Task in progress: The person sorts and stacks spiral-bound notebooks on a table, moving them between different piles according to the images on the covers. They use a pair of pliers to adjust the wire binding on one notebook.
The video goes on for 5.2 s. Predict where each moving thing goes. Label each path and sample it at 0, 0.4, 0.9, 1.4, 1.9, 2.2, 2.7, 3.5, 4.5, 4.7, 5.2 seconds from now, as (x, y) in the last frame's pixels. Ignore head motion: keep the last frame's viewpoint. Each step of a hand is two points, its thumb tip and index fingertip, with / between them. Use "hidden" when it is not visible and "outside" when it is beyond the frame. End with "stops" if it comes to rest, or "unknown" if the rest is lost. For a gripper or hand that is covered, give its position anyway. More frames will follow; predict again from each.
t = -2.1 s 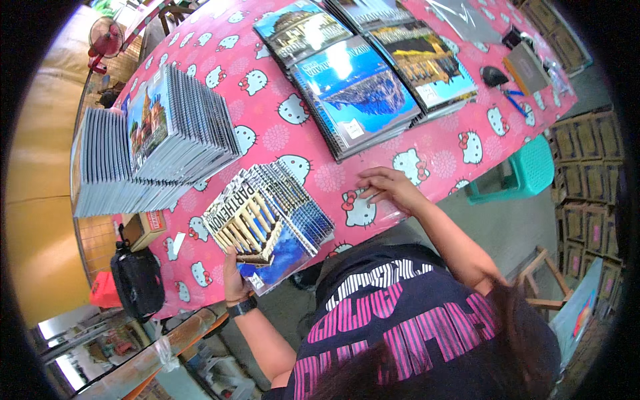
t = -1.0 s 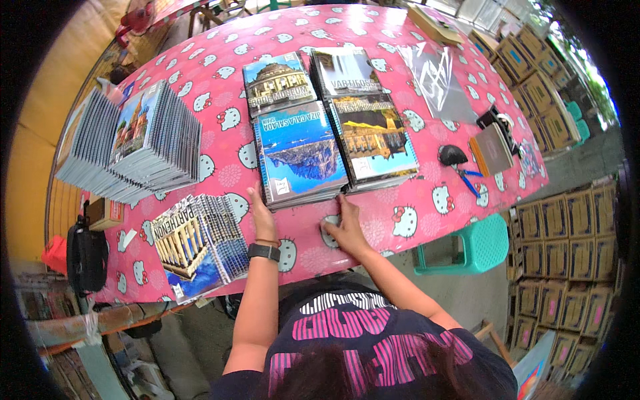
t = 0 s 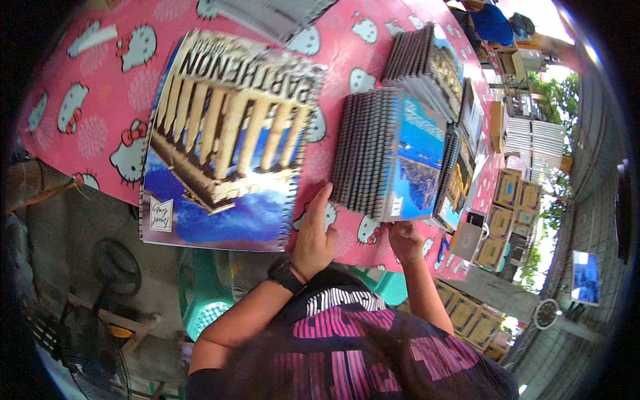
stack of blue Ibiza notebooks: (390, 157) (397, 155) (408, 155) (407, 154) (403, 157) (405, 157) (399, 171) (399, 190) (364, 170) (342, 148) (342, 131)
left hand: (329, 226)/(330, 189) (327, 239)/(339, 207) (330, 242)/(339, 210) (332, 243)/(340, 206) (339, 242)/(342, 199) (340, 242)/(343, 198) (346, 244)/(343, 195) (356, 234)/(345, 204) (326, 216)/(312, 182) (290, 194)/(282, 172) (289, 183)/(295, 172)
right hand: (401, 230)/(397, 204) (398, 230)/(398, 201) (398, 227)/(398, 202) (396, 228)/(398, 200) (394, 227)/(395, 201) (393, 224)/(400, 200) (402, 223)/(395, 210) (382, 226)/(378, 212) (353, 239)/(360, 216) (350, 230)/(359, 203) (369, 221)/(382, 202)

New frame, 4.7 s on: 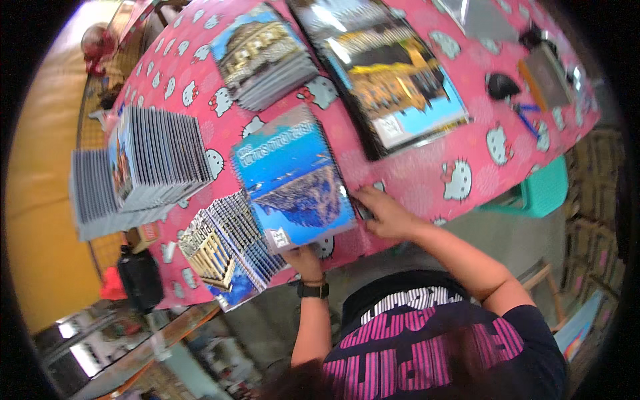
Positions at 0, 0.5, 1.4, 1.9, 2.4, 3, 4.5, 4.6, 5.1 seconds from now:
stack of Edinburgh Castle notebooks: (398, 88) (398, 88) (398, 88) (398, 88) (398, 88) (398, 88) (396, 84) (396, 84) (415, 91)
left hand: (303, 234)/(287, 227) (290, 233)/(282, 227) (286, 237)/(275, 224) (289, 241)/(272, 227) (290, 241)/(270, 227) (287, 240)/(274, 229) (417, 159)/(376, 131) (420, 160)/(376, 130) (408, 167)/(403, 149)
right hand: (368, 219)/(354, 193) (376, 198)/(362, 178) (336, 248)/(330, 190) (359, 204)/(343, 173) (362, 212)/(349, 187) (362, 212)/(349, 189) (466, 84)/(455, 91) (468, 85)/(456, 92) (488, 83)/(469, 85)

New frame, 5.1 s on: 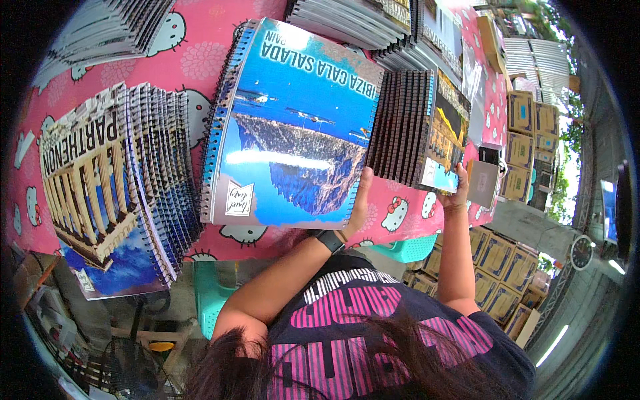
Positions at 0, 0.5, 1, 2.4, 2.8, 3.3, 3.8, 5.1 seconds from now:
stack of Edinburgh Castle notebooks: (420, 132) (421, 129) (422, 129) (423, 133) (383, 114) (303, 101) (370, 110) (338, 116)
left hand: (373, 184)/(367, 163) (354, 201)/(353, 204) (362, 199)/(365, 167) (408, 170)/(371, 134) (392, 94)/(386, 102) (325, 84)/(317, 83) (371, 78)/(354, 86) (384, 107)/(364, 83)
right hand: (460, 164)/(442, 152) (463, 162)/(443, 150) (462, 163)/(444, 149) (452, 163)/(436, 159) (426, 157)/(419, 133) (442, 139)/(416, 124) (449, 153)/(441, 119) (422, 125)/(415, 108)

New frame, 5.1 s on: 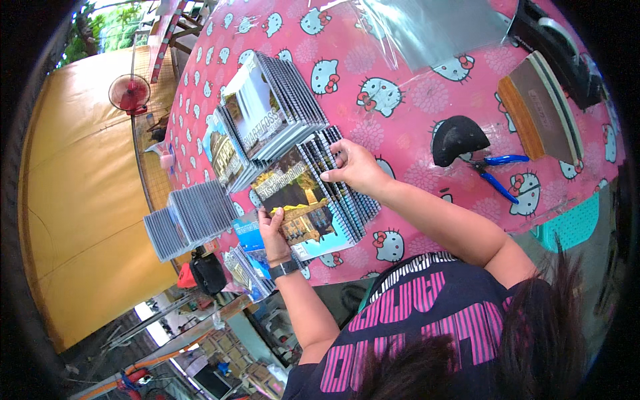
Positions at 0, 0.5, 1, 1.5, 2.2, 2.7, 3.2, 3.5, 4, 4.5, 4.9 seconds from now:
stack of Edinburgh Castle notebooks: (310, 198) (302, 211) (304, 205) (301, 216) (302, 209) (309, 221) stops
single Edinburgh Castle notebook: hidden (347, 175) (350, 171) (359, 169) (353, 170) (351, 185) (354, 183) stops
blue-handled pliers: (492, 172) (492, 172) (492, 172) (492, 172) (492, 172) (492, 172) (492, 172) (492, 168) (425, 150) (378, 134) (371, 138)
left hand: (279, 210)/(273, 200) (280, 213)/(270, 203) (296, 196)/(267, 186) (319, 199)/(294, 184) (315, 202)/(291, 185) (338, 136)/(338, 124) (345, 133)/(347, 126) (351, 137)/(352, 131) (357, 137)/(351, 130) stops
right hand: (324, 177)/(332, 151) (346, 155)/(351, 142) (371, 222)/(377, 200) (378, 220)/(386, 197) (372, 221)/(376, 192) (346, 139)/(360, 108) (389, 134)/(391, 109) (510, 190)/(512, 155) (444, 172)/(441, 132) (407, 146)/(383, 111) (401, 150)/(379, 117)

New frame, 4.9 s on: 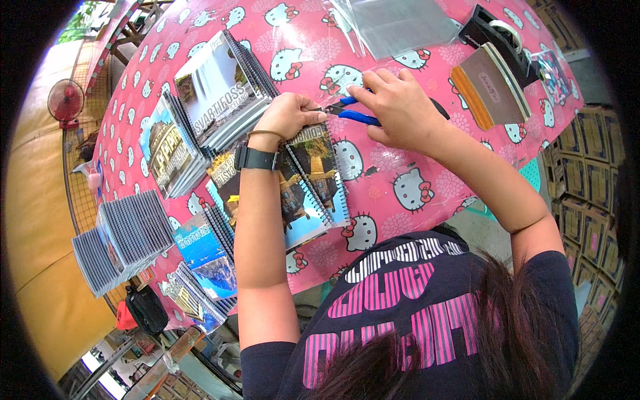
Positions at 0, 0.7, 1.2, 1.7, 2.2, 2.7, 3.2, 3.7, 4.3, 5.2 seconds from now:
stack of Edinburgh Castle notebooks: (286, 199) (286, 199) (286, 199) (286, 199) (286, 199) (286, 199) (286, 199) (286, 199) (286, 199) (272, 195)
single Edinburgh Castle notebook: (320, 173) (320, 174) (322, 175) (322, 166) (308, 161) (300, 161) (297, 162) (296, 161) (296, 160) (313, 144)
blue-handled pliers: (348, 110) (346, 113) (345, 117) (395, 124) (385, 186) (375, 204) (369, 206) (371, 207) (376, 208) (458, 142)
left hand: (325, 119)/(315, 115) (324, 119)/(315, 115) (322, 118)/(314, 115) (292, 107)/(280, 83) (334, 220)/(341, 218) (327, 211)/(332, 210) (321, 212)/(330, 210) (321, 211)/(333, 210) (321, 211)/(331, 207) (256, 204)/(216, 192)
right hand: (375, 123)/(357, 90) (372, 130)/(359, 96) (360, 135)/(364, 114) (393, 136)/(386, 132) (398, 199)/(382, 179) (393, 215)/(378, 195) (381, 213)/(368, 192) (381, 214)/(368, 192) (387, 212)/(375, 209) (305, 144)/(311, 112)

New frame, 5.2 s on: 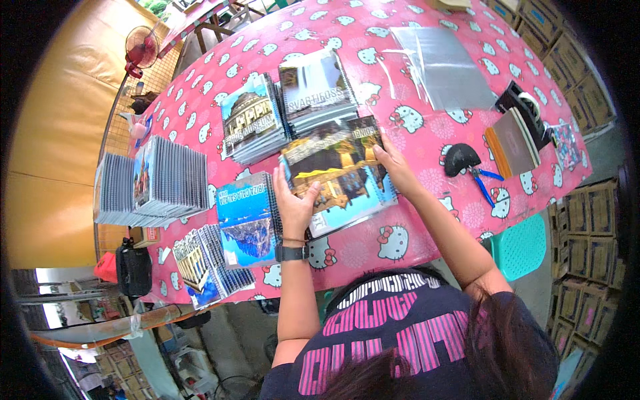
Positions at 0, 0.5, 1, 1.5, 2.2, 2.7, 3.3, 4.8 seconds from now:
stack of blue Ibiza notebooks: (248, 220) (248, 220) (248, 220) (261, 219) (271, 191) stops
stack of Parthenon notebooks: (208, 266) (208, 266) (208, 266) (208, 266) (208, 266) (209, 264) (209, 265) (227, 261)
stack of Edinburgh Castle notebooks: (335, 178) (345, 169) stops
left hand: (315, 184)/(282, 164) (315, 167)/(306, 157) (278, 176)/(260, 161) (234, 213)/(252, 210) (189, 206)/(192, 183) (186, 270)/(199, 260) (187, 269)/(199, 260) (209, 261)/(221, 252)
right hand: (376, 146)/(381, 130) (372, 145)/(376, 128) (388, 145)/(382, 135) (284, 242)/(295, 220) (294, 254)/(302, 232) (242, 253)/(246, 250) (231, 262)/(245, 248) (236, 262)/(261, 231)

